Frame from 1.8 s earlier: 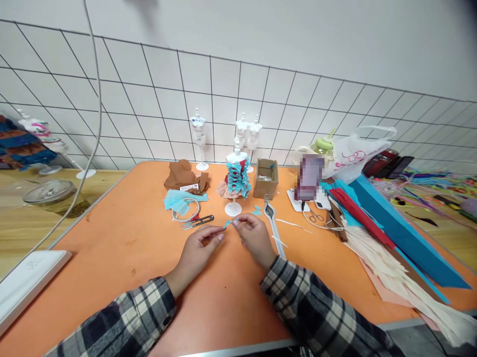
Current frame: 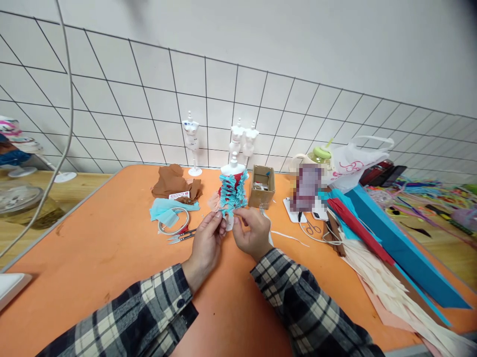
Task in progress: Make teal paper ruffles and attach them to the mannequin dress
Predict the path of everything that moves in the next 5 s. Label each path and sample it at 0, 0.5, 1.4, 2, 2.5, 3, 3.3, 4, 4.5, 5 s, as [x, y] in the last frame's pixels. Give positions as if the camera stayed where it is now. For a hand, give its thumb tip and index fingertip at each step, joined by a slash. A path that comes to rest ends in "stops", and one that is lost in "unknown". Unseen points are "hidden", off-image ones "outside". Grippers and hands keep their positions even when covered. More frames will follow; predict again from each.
small teal paper piece: [253, 221] [253, 221] [253, 221] [253, 221] [253, 221] [253, 221] [254, 227] [255, 244] stops
left hand: [222, 214]/[222, 221] [214, 218]/[210, 223] [224, 221]/[219, 218] [224, 214]/[222, 214] [220, 213]/[225, 217] [220, 218]/[226, 219] [230, 238]/[232, 235] [233, 246]/[236, 232] [229, 263]/[236, 258] [232, 272]/[240, 263]
right hand: [235, 219]/[231, 214] [246, 225]/[243, 211] [237, 240]/[231, 227] [226, 217]/[227, 219] [228, 218]/[227, 220] [228, 221]/[226, 219] [246, 224]/[241, 219] [263, 240]/[259, 239] [290, 258]/[286, 253] [276, 260]/[275, 264]

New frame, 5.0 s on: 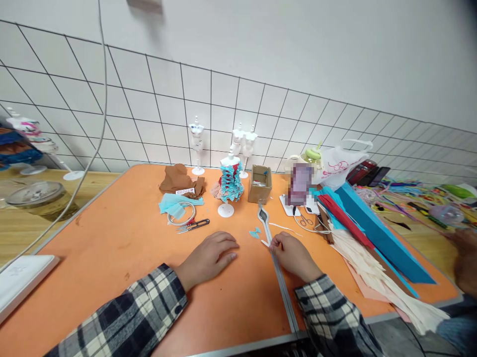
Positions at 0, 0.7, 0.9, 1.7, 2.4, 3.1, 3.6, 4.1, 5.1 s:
short white tape strip: [266, 244] [231, 244] [230, 246] [221, 248] [239, 237] [256, 226] hidden hidden [273, 238]
left hand: [235, 253]/[242, 247] [227, 246]/[233, 248] [227, 248]/[233, 250] [228, 247]/[232, 257] [245, 264]/[241, 226] [239, 261]/[235, 223] [238, 259]/[239, 227] [223, 234]/[230, 239] [214, 235]/[218, 239]
right hand: [273, 246]/[272, 249] [235, 244]/[232, 239] [234, 246]/[231, 246] [237, 248]/[232, 250] [245, 232]/[257, 212] [259, 227]/[267, 208] [273, 235]/[277, 214] [251, 234]/[247, 220] [230, 245]/[213, 234]

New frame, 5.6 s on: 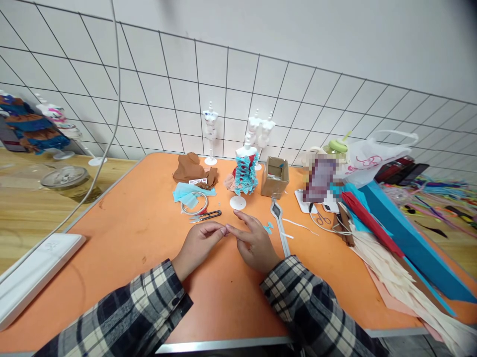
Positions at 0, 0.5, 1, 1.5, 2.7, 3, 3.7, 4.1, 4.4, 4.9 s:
tiny white tape backing piece: hidden [224, 228] [225, 222] [232, 218] hidden hidden hidden hidden hidden hidden
left hand: [228, 230]/[230, 233] [226, 227]/[230, 231] [225, 226]/[229, 229] [228, 226]/[234, 227] [236, 240]/[237, 246] [236, 240]/[238, 246] [229, 231]/[231, 235] stops
right hand: [242, 238]/[225, 227] [239, 239]/[225, 225] [233, 243]/[227, 218] [236, 238]/[235, 215] [237, 237]/[244, 209] [236, 239]/[243, 213] [278, 171]/[285, 152] [279, 170]/[288, 151] [278, 174]/[280, 158] [280, 187]/[286, 165]

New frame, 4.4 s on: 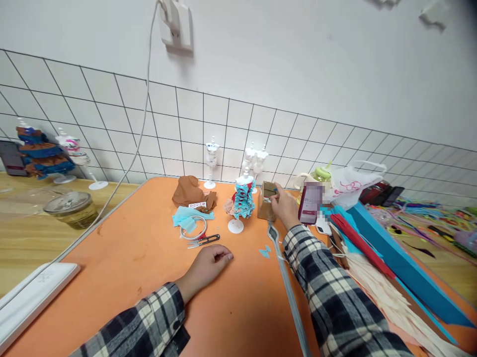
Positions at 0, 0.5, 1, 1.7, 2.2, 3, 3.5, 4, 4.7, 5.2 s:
small teal paper piece: [265, 252] [265, 252] [264, 252] [243, 262] [244, 262] [245, 262] [245, 266] [237, 258] [238, 263] [234, 259]
left hand: [232, 255]/[231, 261] [231, 254]/[231, 260] [231, 253]/[230, 259] [233, 258]/[233, 244] [231, 253]/[231, 248] [237, 265]/[239, 263] [237, 263]/[240, 264] [237, 259]/[236, 261] [237, 259]/[235, 266] [239, 265]/[235, 267]
right hand: [274, 198]/[275, 184] [277, 210]/[281, 191] [269, 253]/[270, 226] [248, 258]/[236, 251] [245, 266]/[233, 257] [253, 267]/[250, 241] [251, 268]/[247, 239] [241, 263]/[242, 237] stops

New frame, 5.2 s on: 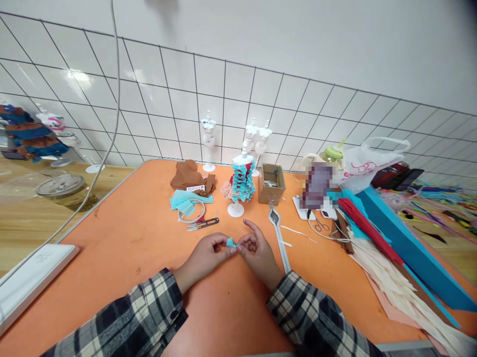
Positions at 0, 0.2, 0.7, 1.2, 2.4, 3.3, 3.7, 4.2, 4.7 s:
small teal paper piece: [231, 243] [231, 244] [232, 253] [232, 253] [235, 247] [230, 241] [227, 239] [232, 245] [232, 245]
left hand: [236, 249]/[232, 251] [236, 249]/[232, 252] [238, 256]/[229, 263] [238, 257]/[231, 264] [235, 247]/[234, 254] [233, 242]/[230, 246] [232, 242]/[229, 245] [235, 248]/[234, 253] [235, 249]/[233, 254]
right hand: [238, 247]/[243, 222] [238, 247]/[243, 223] [238, 252]/[240, 225] [234, 253]/[239, 225] [242, 247]/[241, 229] [240, 251]/[232, 243] [240, 252]/[231, 242] [238, 249]/[235, 245] [239, 251]/[236, 250]

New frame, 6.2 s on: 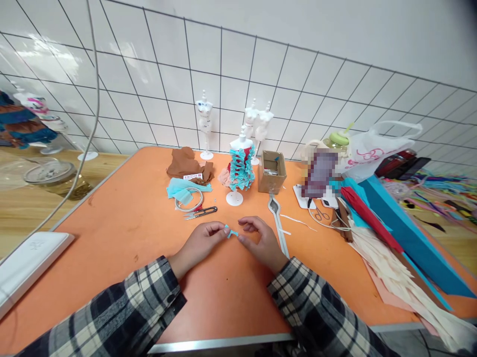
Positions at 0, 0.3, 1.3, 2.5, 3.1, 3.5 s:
left hand: [231, 230]/[229, 238] [230, 228]/[229, 238] [230, 232]/[231, 239] [229, 230]/[229, 227] [230, 231]/[230, 233] [229, 235]/[229, 238]
right hand: [239, 236]/[238, 224] [241, 235]/[238, 232] [238, 236]/[237, 237] [231, 228]/[228, 229] [238, 222]/[235, 222] [234, 227]/[233, 227]

